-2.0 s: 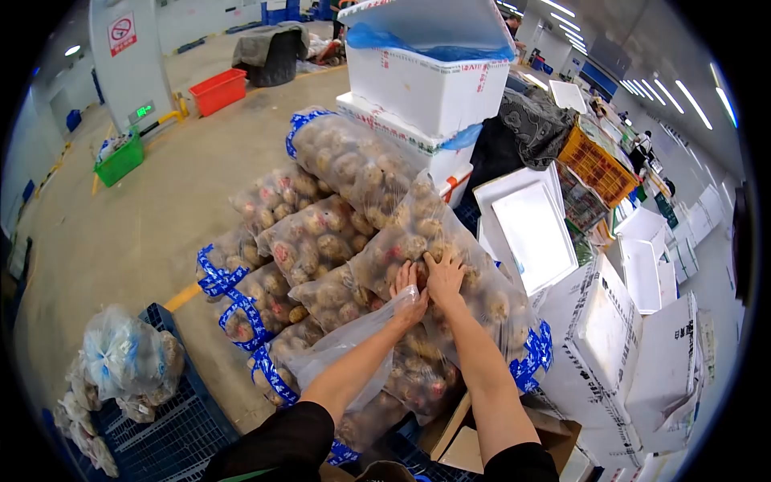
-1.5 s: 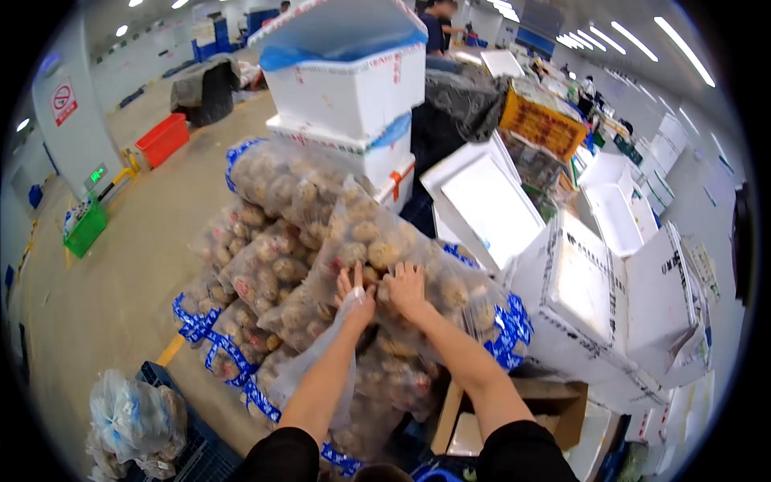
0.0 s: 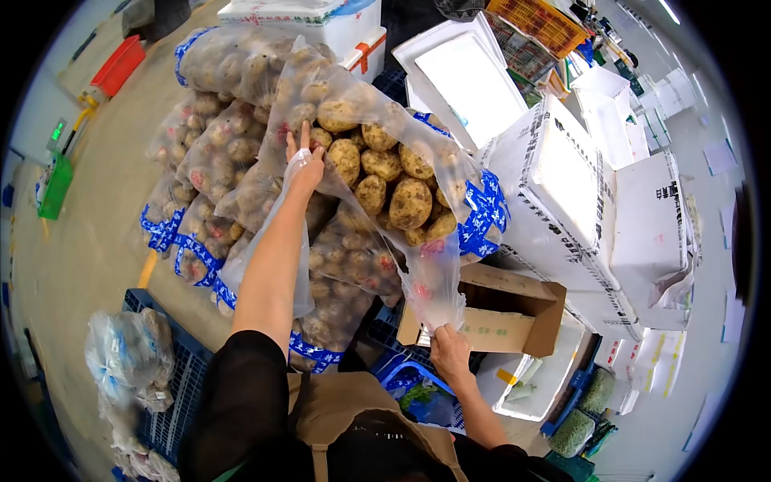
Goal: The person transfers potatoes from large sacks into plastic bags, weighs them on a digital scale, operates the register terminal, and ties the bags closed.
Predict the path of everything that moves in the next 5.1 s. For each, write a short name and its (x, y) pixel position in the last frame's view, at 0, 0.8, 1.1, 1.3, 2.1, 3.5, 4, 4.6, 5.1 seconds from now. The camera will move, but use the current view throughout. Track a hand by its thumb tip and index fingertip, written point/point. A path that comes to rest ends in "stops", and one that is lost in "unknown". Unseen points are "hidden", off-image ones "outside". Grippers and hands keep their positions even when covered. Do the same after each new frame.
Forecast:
translucent plastic carrier bag: (271, 259) (238, 358) (242, 357) (262, 347) (267, 335) (273, 330) (273, 329) (269, 329) (279, 324)
large muddy potato: (410, 202) (409, 195) (402, 214) (378, 222) (248, 337) hidden hidden hidden hidden
long yellow-brown potato: (343, 160) (343, 160) (343, 160) (343, 160) (343, 160) (343, 156) (315, 232) hidden hidden
round yellow-brown potato: hidden hidden hidden hidden hidden (372, 168) (372, 168) (375, 165) (256, 316)
left hand: (318, 147)/(305, 124) (158, 293)/(178, 288) (120, 270)/(132, 273) (136, 285)/(165, 273) (196, 344)/(219, 342) (204, 341)/(220, 327) (198, 331)/(219, 317) (188, 332)/(211, 319) (199, 320)/(223, 309)
right hand: (436, 338)/(437, 335) (392, 204)/(429, 184) (396, 211)/(429, 193) (395, 223)/(400, 201) (354, 190)/(385, 183) (329, 157)/(372, 171) (323, 242)/(325, 218) (374, 170)/(378, 154) (285, 271)/(302, 237)

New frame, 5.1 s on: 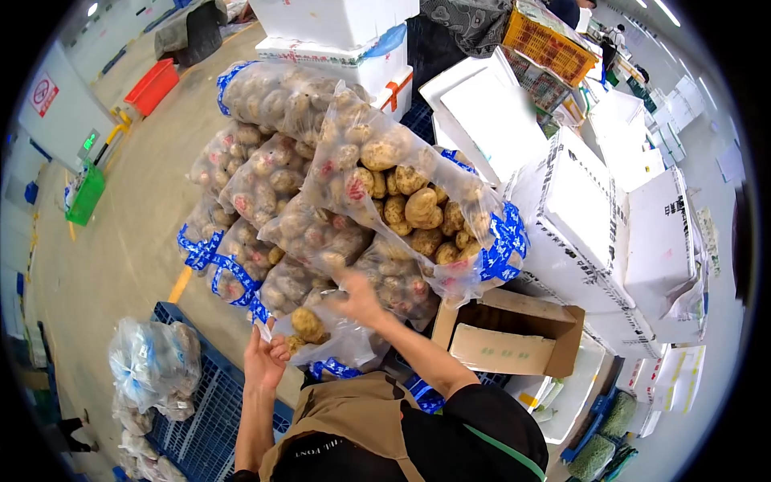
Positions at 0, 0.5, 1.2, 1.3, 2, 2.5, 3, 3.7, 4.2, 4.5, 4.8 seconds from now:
translucent plastic carrier bag: (325, 334) (294, 332) (293, 331) (294, 331) (323, 332) (322, 329) (325, 324) (317, 329) (322, 330) stops
oval brown potato: (395, 211) (390, 214) (308, 331) (268, 347) hidden hidden hidden hidden hidden hidden hidden
large muddy potato: hidden hidden hidden hidden (406, 179) (404, 210) hidden hidden hidden hidden hidden
long yellow-brown potato: hidden hidden hidden hidden hidden hidden (423, 212) (421, 214) (309, 344) hidden hidden
left hand: (253, 326)/(274, 319) (247, 340)/(263, 329) (253, 345)/(268, 332) (247, 350)/(263, 338) (246, 357)/(263, 346) (243, 343)/(261, 335) (239, 344)/(257, 334) (258, 338)/(269, 329) (260, 342)/(269, 330) (250, 351)/(265, 341) (255, 346)/(268, 337)
right hand: (333, 288)/(349, 259) (379, 232)/(400, 217) (327, 324)/(321, 313) (312, 345)/(312, 337) (391, 185)/(433, 175) (419, 225)/(417, 213) (397, 229)/(403, 210) (413, 224)/(423, 209) (324, 328)/(330, 309) (370, 185)/(382, 187) (356, 169)/(377, 180)

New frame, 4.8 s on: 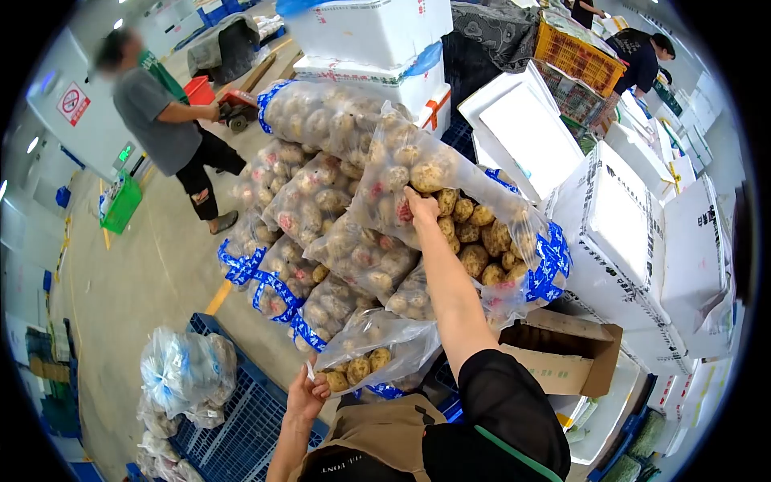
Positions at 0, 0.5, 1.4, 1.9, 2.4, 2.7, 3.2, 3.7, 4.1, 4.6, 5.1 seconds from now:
translucent plastic carrier bag: (373, 353) (373, 357) (372, 355) (357, 352) (351, 352) (354, 353) (342, 355) (361, 349) (358, 347) stops
oval brown potato: hidden hidden hidden hidden hidden (488, 239) (487, 233) (400, 309) hidden hidden hidden
left hand: (302, 365)/(316, 356) (302, 368)/(316, 360) (290, 368)/(301, 358) (289, 367)/(300, 356) (291, 367)/(300, 355) (302, 366)/(312, 355) (296, 371)/(306, 359) (296, 361)/(312, 352) (290, 360)/(309, 350) stops
right hand: (406, 190)/(425, 201) (417, 204)/(435, 210) (501, 246)/(506, 230) (504, 245)/(507, 235) (503, 250)/(505, 235) (415, 330)/(417, 305) (477, 235)/(509, 231) (410, 327)/(415, 307) (374, 318)/(378, 308) (450, 243)/(466, 233) (432, 233)/(455, 224)

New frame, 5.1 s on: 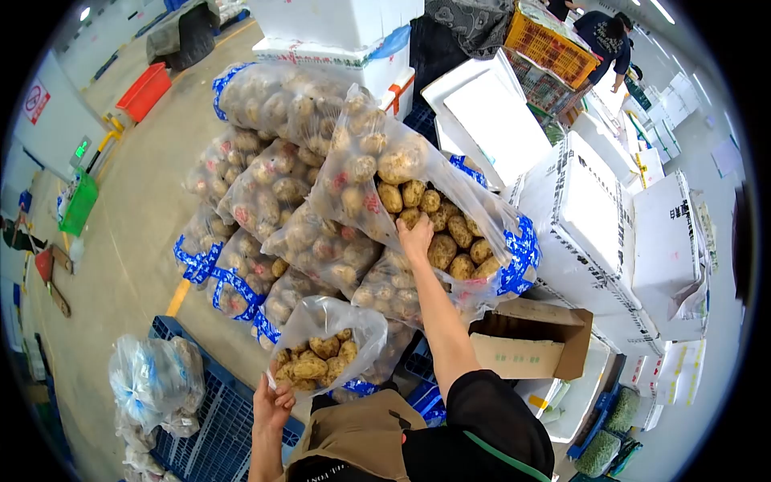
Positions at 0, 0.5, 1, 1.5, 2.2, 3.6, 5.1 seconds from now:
oval yellow-brown potato: (411, 219) (386, 267) hidden hidden hidden hidden hidden
long yellow-brown potato: (390, 196) (390, 196) (406, 196) (397, 253) hidden hidden hidden
large yellow potato: (401, 165) (401, 165) (401, 165) (401, 165) (422, 200) hidden hidden
right hand: (400, 224)/(423, 214) (390, 278)/(397, 257) (398, 199)/(425, 183) (419, 256)/(415, 245) (420, 200)/(437, 194) (373, 199)/(392, 185) (368, 296)/(372, 270)

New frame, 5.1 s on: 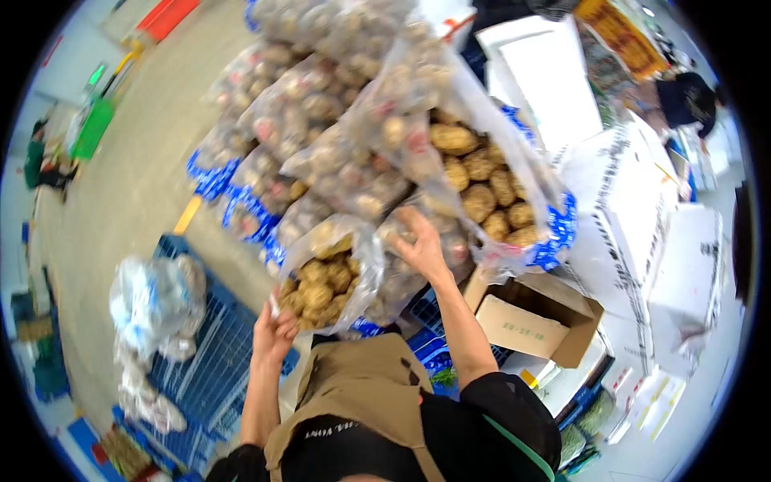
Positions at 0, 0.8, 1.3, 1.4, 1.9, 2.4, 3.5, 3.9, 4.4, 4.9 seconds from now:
translucent plastic carrier bag: (328, 277) (332, 280) (333, 276) (334, 277) (327, 278) (327, 288) (342, 285) (339, 285) (324, 287) (333, 285)
large muddy potato: hidden hidden hidden (499, 167) (432, 210) (326, 284) hidden hidden hidden hidden
pair of brown potatoes: hidden hidden hidden hidden hidden hidden (461, 173) (453, 158) (432, 244) hidden
left hand: (265, 301)/(278, 288) (271, 302)/(285, 290) (278, 297)/(287, 286) (279, 298)/(289, 287) (271, 296)/(281, 283) (259, 322)/(271, 304) (269, 315)/(280, 299) (276, 316)/(285, 300) (266, 308)/(273, 290) (264, 315)/(271, 298)
right hand: (399, 240)/(408, 212) (500, 167)/(503, 147) (494, 169)/(502, 146) (487, 171)/(500, 146) (442, 227)/(462, 205) (375, 281)/(389, 271) (457, 175)/(465, 143) (445, 162)/(443, 141) (427, 239)/(429, 218) (427, 179)/(438, 172)

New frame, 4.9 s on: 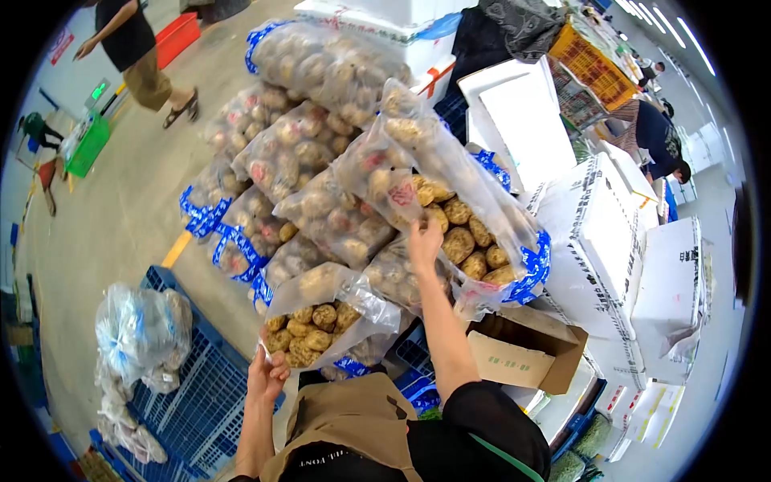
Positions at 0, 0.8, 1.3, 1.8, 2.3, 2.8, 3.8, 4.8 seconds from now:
translucent plastic carrier bag: (323, 319) (325, 321) (323, 323) (305, 329) (304, 416) outside hidden hidden
oval yellow-brown potato: (422, 193) (434, 196) (335, 322) hidden hidden hidden hidden hidden
left hand: (257, 345)/(263, 330) (269, 346)/(272, 331) (268, 340)/(273, 325) (270, 354)/(288, 361) (246, 402)/(242, 411) outside unknown
right hand: (410, 221)/(420, 215) (436, 189)/(439, 186) (366, 304)/(390, 269) (352, 298)/(348, 306) (286, 449)/(290, 449) outside unknown

